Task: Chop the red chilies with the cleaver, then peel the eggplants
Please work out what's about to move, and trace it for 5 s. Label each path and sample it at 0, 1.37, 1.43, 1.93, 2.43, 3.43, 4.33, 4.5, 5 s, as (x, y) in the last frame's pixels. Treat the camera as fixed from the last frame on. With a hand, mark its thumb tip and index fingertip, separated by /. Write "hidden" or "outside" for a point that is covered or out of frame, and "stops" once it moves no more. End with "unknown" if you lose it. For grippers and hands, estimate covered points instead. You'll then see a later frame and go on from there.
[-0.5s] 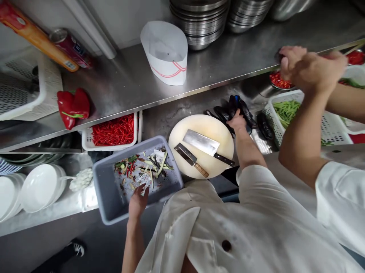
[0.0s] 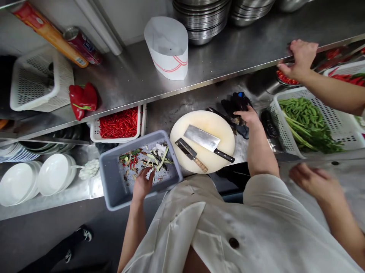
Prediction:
small wooden-handled cleaver: (190, 153) (190, 153) (190, 153) (190, 153) (190, 153) (190, 153) (162, 162) (156, 164) (138, 162)
long curved eggplant: (220, 116) (220, 116) (220, 116) (220, 116) (220, 115) (154, 177) (130, 171) (133, 167) (136, 165)
thick purple eggplant: hidden (235, 104) (236, 104) (201, 120) stops
slightly bent dark eggplant: hidden (246, 108) (246, 108) (210, 122) (216, 128) stops
left hand: (153, 171)/(153, 168) (193, 149)/(195, 145) (192, 151)/(193, 147) (183, 154)/(184, 150) (176, 158)/(178, 155) (150, 177)/(154, 170) (126, 176)/(126, 168) (129, 175)/(127, 166) (131, 174)/(129, 166)
right hand: (234, 111)/(240, 105) (236, 117)/(251, 109) (236, 115)/(249, 108) (211, 131)/(212, 121) (225, 122)/(228, 122) (153, 192)/(157, 188) unknown

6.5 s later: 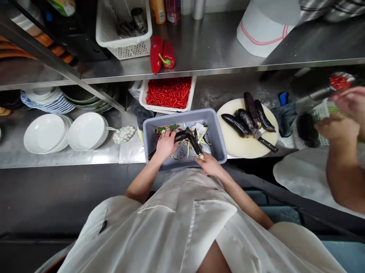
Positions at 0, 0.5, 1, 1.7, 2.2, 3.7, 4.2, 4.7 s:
small wooden-handled cleaver: (194, 143) (201, 137) (195, 128) (191, 140) (177, 160) (178, 154) (182, 145) (191, 128)
long curved eggplant: (174, 138) (168, 129) (185, 146) (174, 148) hidden hidden (176, 149) (175, 152)
left hand: (178, 143)/(177, 134) (173, 132)/(169, 122) (182, 145)/(181, 142) (172, 149)/(176, 145) unknown
right hand: (194, 160)/(201, 160) (200, 155)/(205, 157) (195, 144)/(196, 143) (193, 146)/(194, 143) (193, 154)/(190, 153) (195, 151)/(191, 150) (197, 146)/(195, 145) (201, 139)/(200, 138)

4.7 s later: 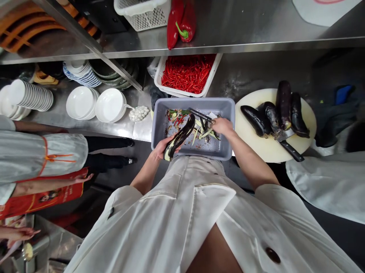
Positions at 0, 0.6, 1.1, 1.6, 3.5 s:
small wooden-handled cleaver: (202, 116) (178, 149) (188, 136) (195, 124) (203, 118)
left hand: (174, 137)/(180, 136) (178, 127)/(187, 130) unknown
right hand: (211, 129)/(211, 128) (197, 144)/(194, 144) (203, 138)/(201, 137) (210, 130)/(210, 128) (213, 128)/(214, 128)

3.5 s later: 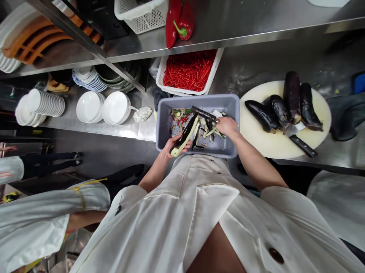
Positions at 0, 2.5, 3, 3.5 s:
small wooden-handled cleaver: (206, 115) (187, 141) (178, 143) (189, 131)
long curved eggplant: (185, 136) (186, 124) hidden hidden
left hand: (182, 134)/(189, 137) (182, 122)/(190, 126) unknown
right hand: (217, 125)/(217, 125) (203, 142)/(201, 140) (197, 142)/(195, 142) (205, 134)/(204, 132)

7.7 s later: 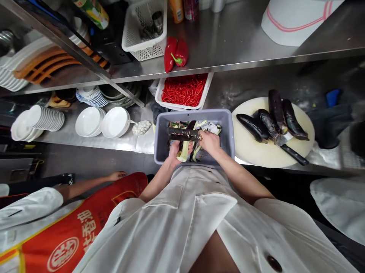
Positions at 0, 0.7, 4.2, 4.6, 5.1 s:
small wooden-handled cleaver: (185, 135) (186, 140) (190, 143) (192, 136) (182, 151)
right hand: (201, 138)/(199, 135) (200, 147)/(199, 146) (208, 145)/(205, 143) (207, 145)/(206, 145) (202, 150)/(198, 147)

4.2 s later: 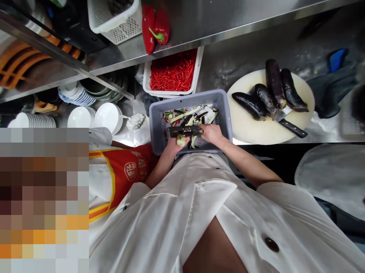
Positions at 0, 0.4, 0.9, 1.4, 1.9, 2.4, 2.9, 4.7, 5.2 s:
small wooden-handled cleaver: (186, 131) (187, 124) (179, 140) (188, 127) (199, 124) (202, 119) (187, 125) (197, 115) (197, 132)
long curved eggplant: (184, 135) (180, 133) (180, 133) (181, 132) (179, 129) (185, 134) (185, 140) (174, 135) (176, 143)
right hand: (204, 131)/(201, 129) (203, 131)/(202, 130) (199, 137)/(195, 134) (206, 129)/(204, 127) (202, 134)/(204, 134) (205, 127)/(206, 128) (201, 132)/(201, 129) (201, 132)/(209, 131) (200, 146)/(208, 145)

